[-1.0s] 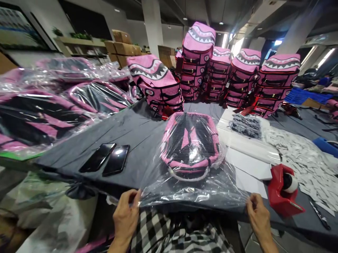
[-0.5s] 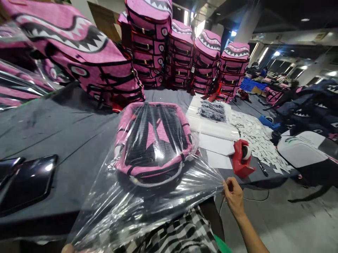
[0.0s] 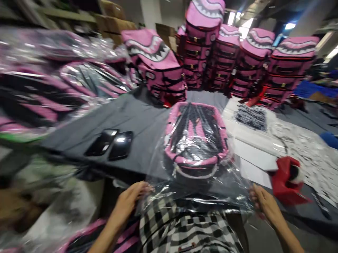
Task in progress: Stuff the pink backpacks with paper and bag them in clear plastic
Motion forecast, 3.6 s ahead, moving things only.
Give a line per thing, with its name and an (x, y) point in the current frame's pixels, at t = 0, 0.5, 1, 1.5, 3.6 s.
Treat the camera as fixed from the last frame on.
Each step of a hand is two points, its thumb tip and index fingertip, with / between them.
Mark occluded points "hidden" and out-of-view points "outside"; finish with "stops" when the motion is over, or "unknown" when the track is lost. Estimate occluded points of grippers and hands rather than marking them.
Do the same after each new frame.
clear plastic bag: (195, 170) (196, 167) (193, 165) (195, 158) (192, 155)
right hand: (253, 188)/(252, 193) (247, 180)/(246, 186) (255, 193)/(249, 192) (252, 170)/(245, 171) (274, 188)/(274, 200)

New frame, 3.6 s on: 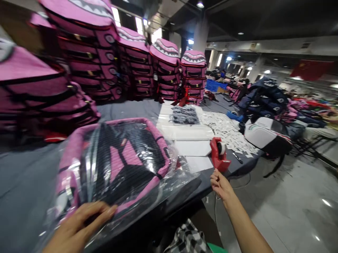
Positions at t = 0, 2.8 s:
pink backpack with black mesh back: (116, 169) (126, 164)
clear plastic bag: (124, 190) (136, 181)
left hand: (117, 207)/(113, 217) (87, 220)/(90, 221)
right hand: (213, 167)/(218, 175) (223, 171)/(230, 177)

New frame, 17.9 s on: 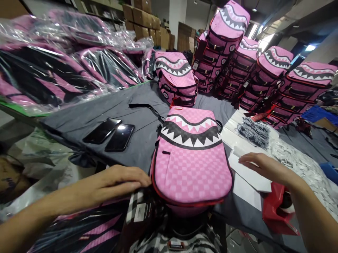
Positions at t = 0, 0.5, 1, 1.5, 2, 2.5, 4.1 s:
pink checkered shark-mouth backpack: (191, 158) (193, 155) (195, 150) (192, 155) (193, 143) (198, 151) (197, 147)
left hand: (143, 175)/(147, 176) (158, 152)/(161, 146) (162, 153)/(164, 144) (151, 181)/(148, 191) (207, 177)/(206, 186) (203, 188)/(202, 190) (211, 199)/(211, 196)
right hand: (237, 164)/(233, 165) (168, 157)/(166, 152) unknown

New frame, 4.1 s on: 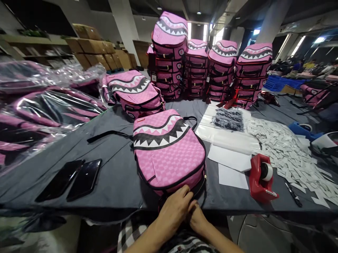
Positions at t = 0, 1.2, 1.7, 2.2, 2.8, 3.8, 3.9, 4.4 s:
pink checkered shark-mouth backpack: (169, 155) (153, 155) (156, 154) (159, 154) stops
thin white paper sheet: (232, 177) (232, 177) (231, 177) (229, 177) (195, 205) (160, 215) (160, 215) (182, 201)

